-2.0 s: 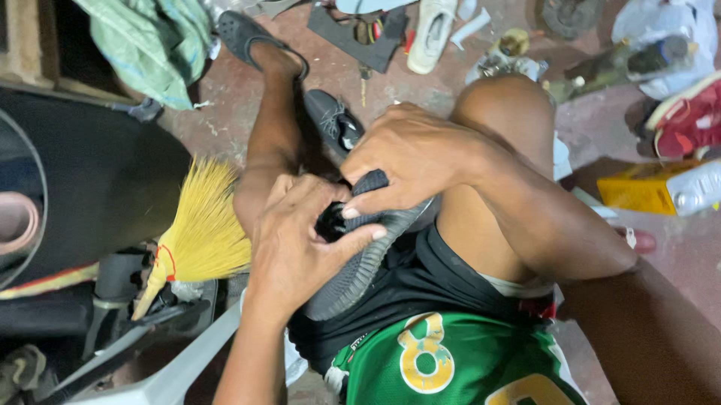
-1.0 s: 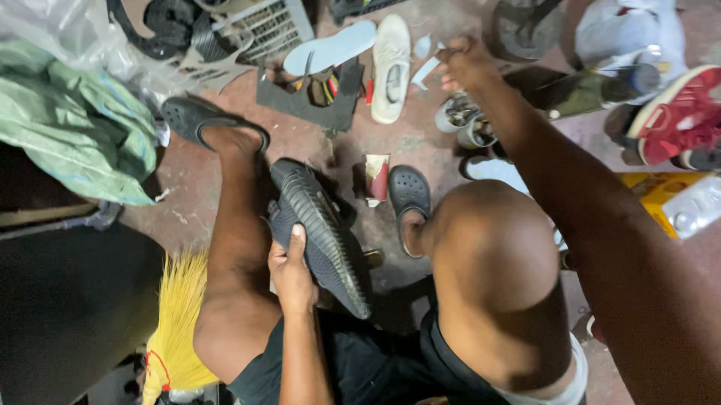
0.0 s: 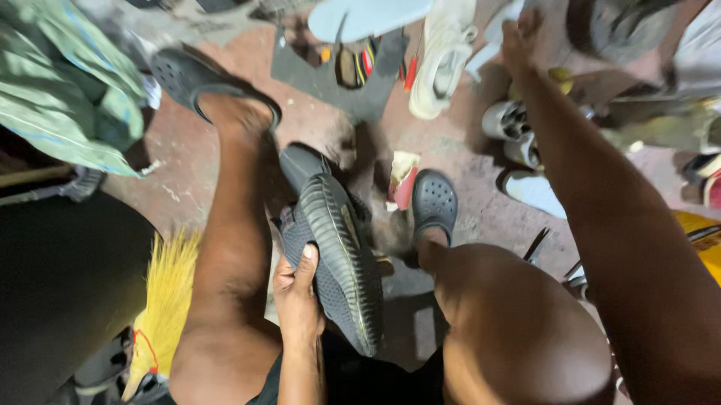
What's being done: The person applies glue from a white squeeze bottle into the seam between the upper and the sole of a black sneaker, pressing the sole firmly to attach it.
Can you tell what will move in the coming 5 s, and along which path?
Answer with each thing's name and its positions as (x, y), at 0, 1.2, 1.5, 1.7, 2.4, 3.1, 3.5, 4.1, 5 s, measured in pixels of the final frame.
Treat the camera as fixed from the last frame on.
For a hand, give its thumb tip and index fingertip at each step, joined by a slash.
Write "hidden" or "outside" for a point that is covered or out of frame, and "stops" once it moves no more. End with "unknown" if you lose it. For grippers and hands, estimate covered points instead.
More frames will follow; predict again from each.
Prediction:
black knit sneaker with ribbed sole: (336, 261) (317, 314) (315, 316) (314, 319) (317, 318) (325, 307) (329, 301) (333, 303) (341, 301)
white squeeze glue bottle: (501, 27) (422, 280) (398, 292) (380, 301) (378, 307) (393, 245) (369, 246) (334, 246) (337, 244)
left hand: (308, 249)/(315, 234) (334, 272)/(348, 261) (327, 269)/(342, 259) (325, 273)/(339, 263) (326, 272)/(339, 261) (311, 265)/(327, 255) (302, 279)/(313, 262) (306, 284)/(309, 267) (328, 278)/(327, 264)
right hand: (514, 8)/(520, 4) (462, 267)/(453, 234) (447, 269)/(433, 238) (434, 270)/(419, 243) (430, 265)/(413, 249) (454, 212)/(440, 169) (392, 245)/(381, 221) (340, 266)/(336, 247) (337, 269)/(338, 252)

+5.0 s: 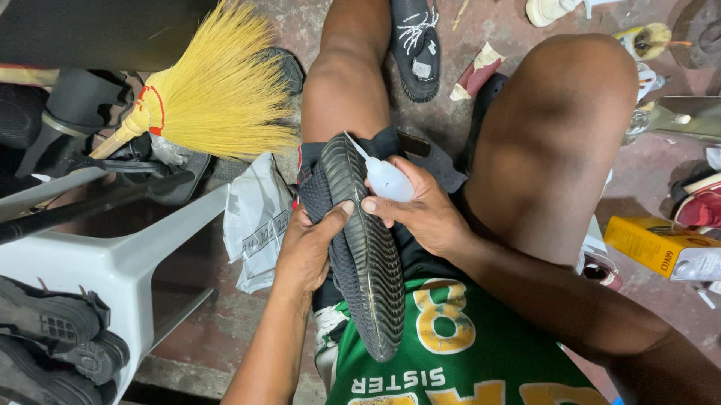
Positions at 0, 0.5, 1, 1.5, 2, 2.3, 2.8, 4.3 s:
black knit sneaker with ribbed sole: (356, 239) (350, 239) (336, 264) (340, 267) (340, 267) (342, 268) (344, 265) (342, 242)
white squeeze glue bottle: (389, 181) (394, 169) (469, 176) (455, 180) (454, 182) (454, 183) (468, 159) (391, 184)
left hand: (350, 209)/(352, 194) (334, 209)/(342, 193) (328, 229)/(339, 208) (334, 237)/(346, 206) (336, 238)/(346, 206) (338, 238)/(348, 206) (339, 237)/(348, 207) (347, 214)/(353, 206)
right hand: (367, 204)/(371, 186) (388, 190)/(378, 176) (467, 173)/(456, 149) (461, 177)/(434, 164) (457, 173)/(428, 168) (459, 177)/(426, 170) (473, 157)/(455, 139) (363, 212)/(370, 194)

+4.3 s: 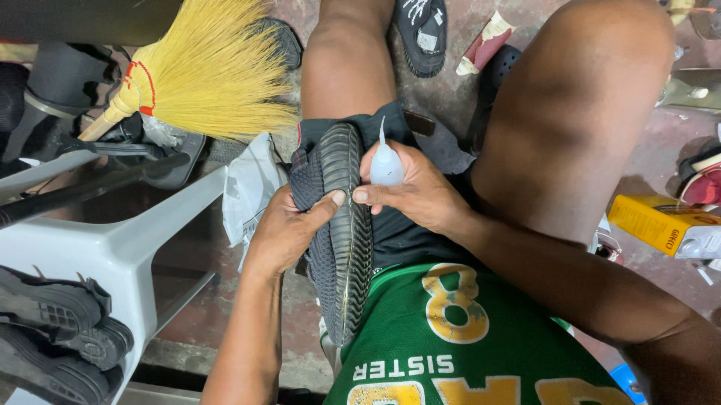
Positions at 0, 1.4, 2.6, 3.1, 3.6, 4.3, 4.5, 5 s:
black knit sneaker with ribbed sole: (336, 228) (337, 230) (342, 237) (342, 238) (343, 236) (344, 237) (343, 236) (351, 239)
white squeeze glue bottle: (386, 166) (385, 161) (459, 169) (450, 169) (447, 168) (445, 171) (443, 171) (458, 149)
left hand: (341, 199)/(347, 191) (338, 202)/(344, 189) (330, 201)/(340, 178) stops
right hand: (358, 196)/(364, 177) (358, 181)/(363, 174) (455, 170)/(435, 153) (449, 162)/(419, 156) (451, 163)/(413, 158) (432, 175)/(410, 165) (431, 174)/(411, 165) (455, 146)/(438, 132)

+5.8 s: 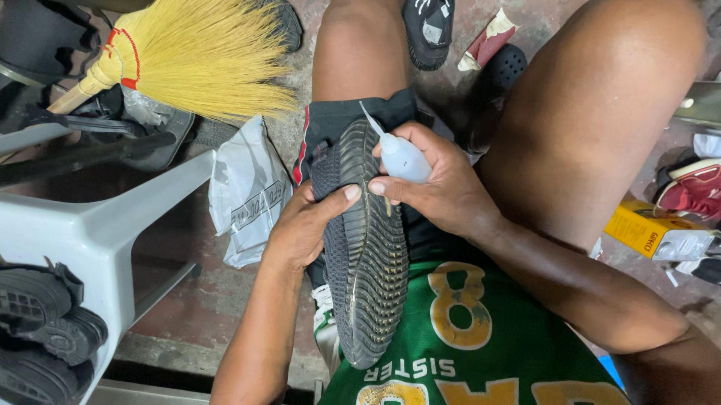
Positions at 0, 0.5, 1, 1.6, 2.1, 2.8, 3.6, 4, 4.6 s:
black knit sneaker with ribbed sole: (362, 239) (362, 237) (355, 232) (346, 219) (347, 220) (329, 183) (327, 188) (336, 190) (345, 185)
white squeeze glue bottle: (403, 159) (398, 157) (392, 157) (427, 134) (424, 139) (399, 181) (448, 167) (442, 182) (446, 174)
left hand: (352, 193)/(361, 179) (351, 191)/(361, 179) (344, 179)/(353, 174) (346, 223)/(356, 197) (356, 229)/(364, 194) (330, 174)/(332, 146) (340, 180)/(343, 167) (355, 184)/(358, 175) (364, 182)/(364, 173)
right hand: (373, 187)/(378, 159) (369, 186)/(375, 158) (364, 191)/(370, 160) (394, 158)/(401, 131) (391, 175)/(396, 133) (373, 219)/(373, 170) (440, 189)/(435, 150) (451, 184)/(435, 176) (457, 209)/(423, 192)

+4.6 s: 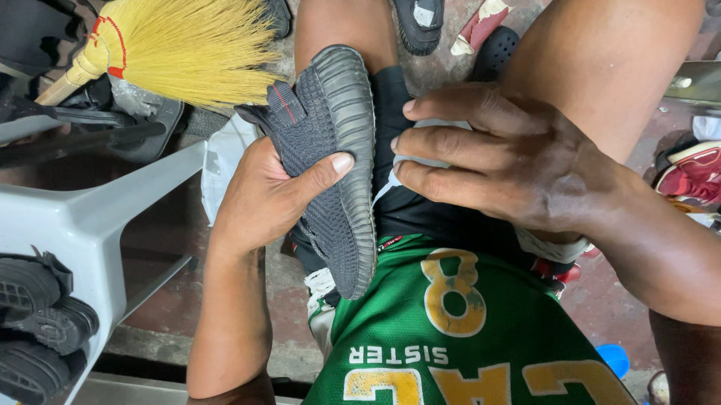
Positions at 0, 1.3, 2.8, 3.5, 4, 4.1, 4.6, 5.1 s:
black knit sneaker with ribbed sole: (329, 166) (310, 184) (312, 185) (312, 182) (305, 180) (304, 180) (313, 198) (315, 197)
white squeeze glue bottle: (430, 152) (378, 180) (378, 178) (373, 166) (397, 151) (422, 147) (422, 157) (418, 156)
left hand: (347, 163)/(349, 154) (330, 212)/(326, 196) (329, 220)/(323, 199) (327, 205)/(326, 181) (320, 208)/(319, 179) (317, 214)/(320, 184) (317, 226)/(328, 185) (321, 229)/(331, 191)
right hand: (441, 189)/(406, 172) (355, 208)/(352, 185) (359, 197)/(358, 188) (349, 194)/(354, 174) (381, 178)/(376, 150) (407, 168)/(401, 131) (418, 144)/(412, 138) (416, 153)/(405, 146)

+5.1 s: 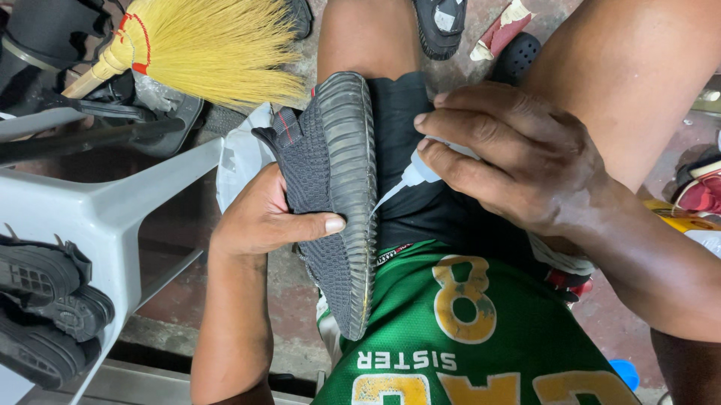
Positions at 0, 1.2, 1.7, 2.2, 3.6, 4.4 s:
black knit sneaker with ribbed sole: (331, 197) (337, 196) (334, 180) (335, 184) (329, 178) (297, 155)
white squeeze glue bottle: (439, 160) (447, 154) (402, 163) (392, 156) (405, 153) (405, 175)
left hand: (336, 228)/(347, 191) (341, 226)/(353, 186) (340, 200)/(342, 165) (343, 190)/(347, 174) (339, 179)/(343, 167) (315, 165)/(313, 148)
right hand: (437, 156)/(428, 149) (435, 148)/(432, 144) (377, 181)/(377, 160) (363, 185)/(367, 168) (378, 173)/(380, 164) (378, 208)/(379, 179)

